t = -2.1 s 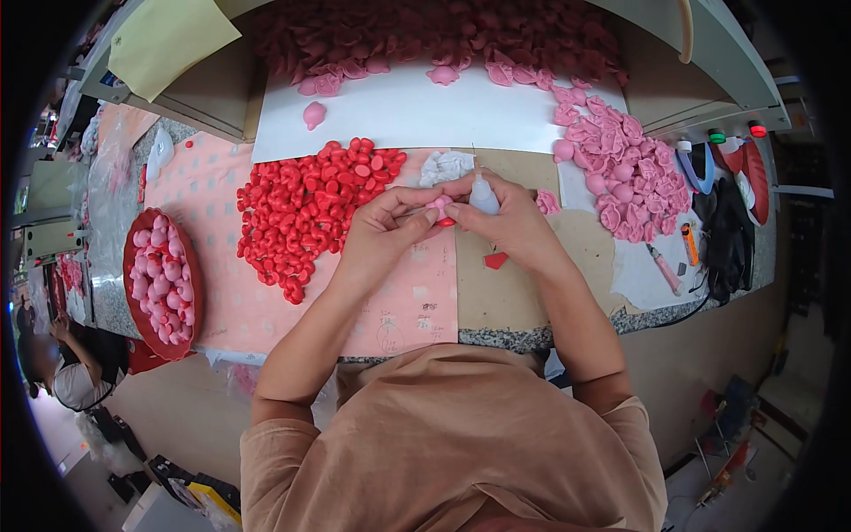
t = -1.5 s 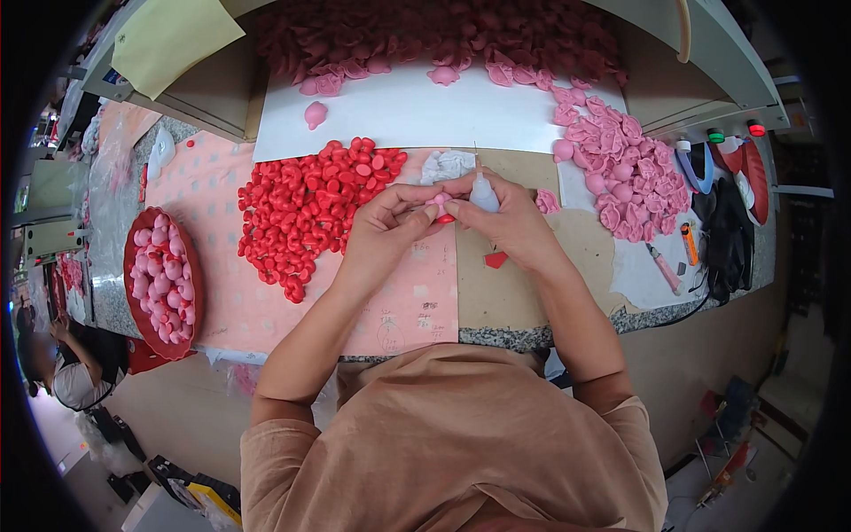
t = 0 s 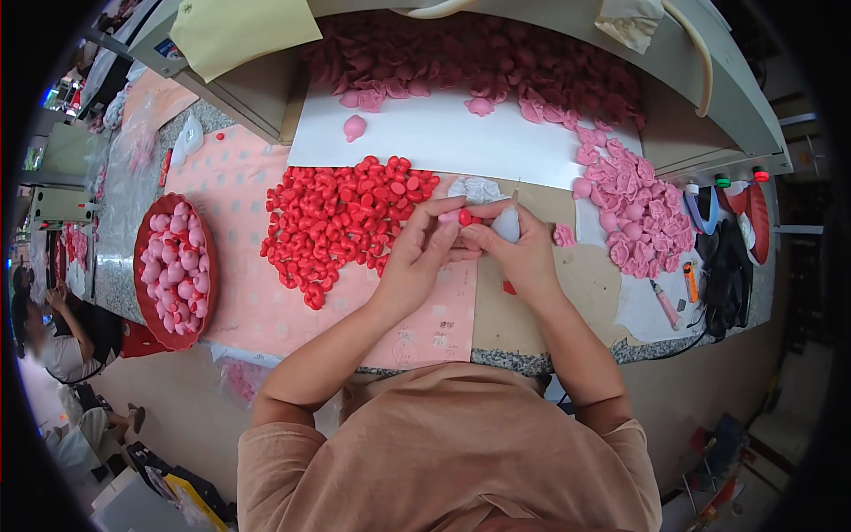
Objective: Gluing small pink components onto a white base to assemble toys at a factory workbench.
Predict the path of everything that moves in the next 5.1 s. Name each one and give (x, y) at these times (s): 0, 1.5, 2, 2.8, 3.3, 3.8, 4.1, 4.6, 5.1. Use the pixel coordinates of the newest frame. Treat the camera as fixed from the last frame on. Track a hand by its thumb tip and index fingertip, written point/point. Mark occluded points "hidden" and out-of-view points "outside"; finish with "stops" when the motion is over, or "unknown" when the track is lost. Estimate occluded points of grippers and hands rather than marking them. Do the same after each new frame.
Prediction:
left hand: (450, 224)/(458, 209) (458, 241)/(458, 201) (456, 237)/(458, 197) (457, 238)/(460, 202) (455, 233)/(461, 196) (449, 227)/(453, 191) (450, 229)/(454, 194) stops

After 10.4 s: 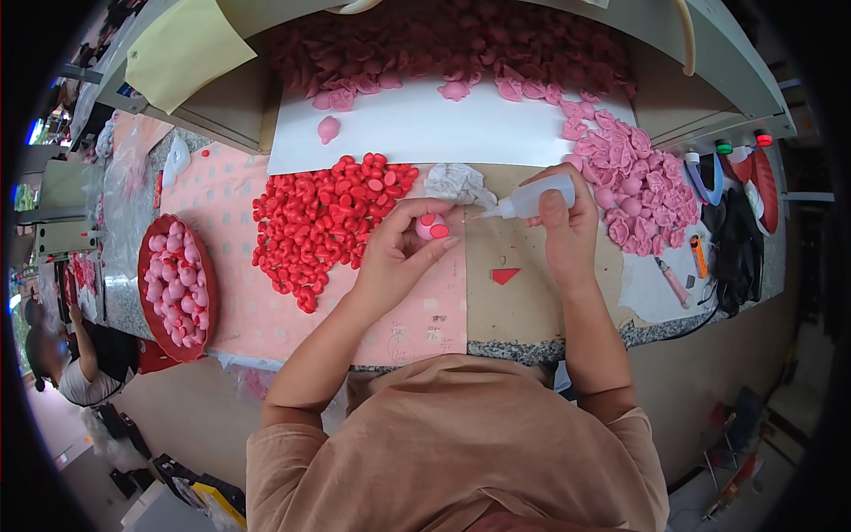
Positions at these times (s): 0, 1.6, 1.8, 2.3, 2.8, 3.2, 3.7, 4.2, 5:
pink toy figure with red feet: (431, 226) (440, 224) (440, 224) (439, 224) (437, 222) (441, 223) (448, 232) (448, 232) (448, 244)
translucent glue bottle: (536, 198) (518, 205) (518, 206) (511, 221) (527, 210) (521, 198) (493, 216) (494, 216) (487, 227)
left hand: (449, 245)/(444, 203) (450, 244)/(447, 203) (450, 243)/(448, 202) (448, 245)/(446, 202) (449, 244)/(442, 202) (447, 244)/(444, 202) (451, 253)/(454, 202) (434, 234)/(448, 204) (436, 248)/(455, 221)
right hand: (549, 192)/(535, 188) (503, 205)/(517, 200) (500, 208)/(515, 200) (489, 227)/(508, 210) (515, 210)/(531, 199) (489, 202)/(498, 192) (463, 229)/(454, 220) (464, 231)/(454, 219) (459, 244)/(441, 225)

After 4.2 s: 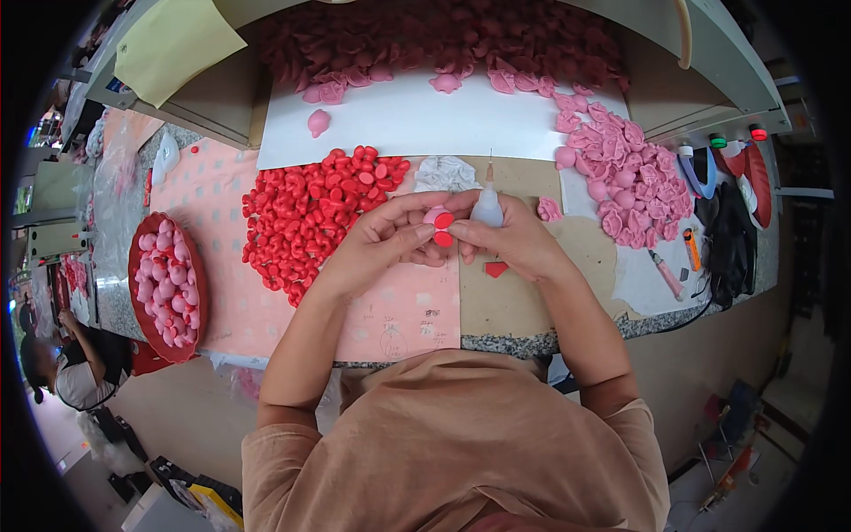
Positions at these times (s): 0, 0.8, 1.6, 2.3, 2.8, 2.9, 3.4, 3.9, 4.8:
pink toy figure with red feet: (440, 225) (440, 237) (442, 246) (442, 242) (441, 241) (440, 241) (441, 240) (443, 248) (444, 251)
translucent glue bottle: (487, 209) (480, 220) (478, 225) (478, 222) (478, 222) (477, 222) (477, 221) (481, 227) (480, 230)
left hand: (426, 227)/(440, 197) (428, 242)/(447, 214) (428, 245)/(453, 220) (428, 243)/(453, 216) (423, 248)/(451, 213) (422, 250)/(451, 213) (422, 251)/(449, 212) (426, 251)/(452, 222) (426, 253)/(452, 225)
right hand: (456, 224)/(446, 212) (451, 237)/(433, 218) (451, 242)/(438, 230) (451, 241)/(436, 228) (450, 240)/(436, 226) (450, 241)/(435, 226) (450, 241)/(435, 225) (452, 247)/(438, 231) (455, 251)/(440, 236)

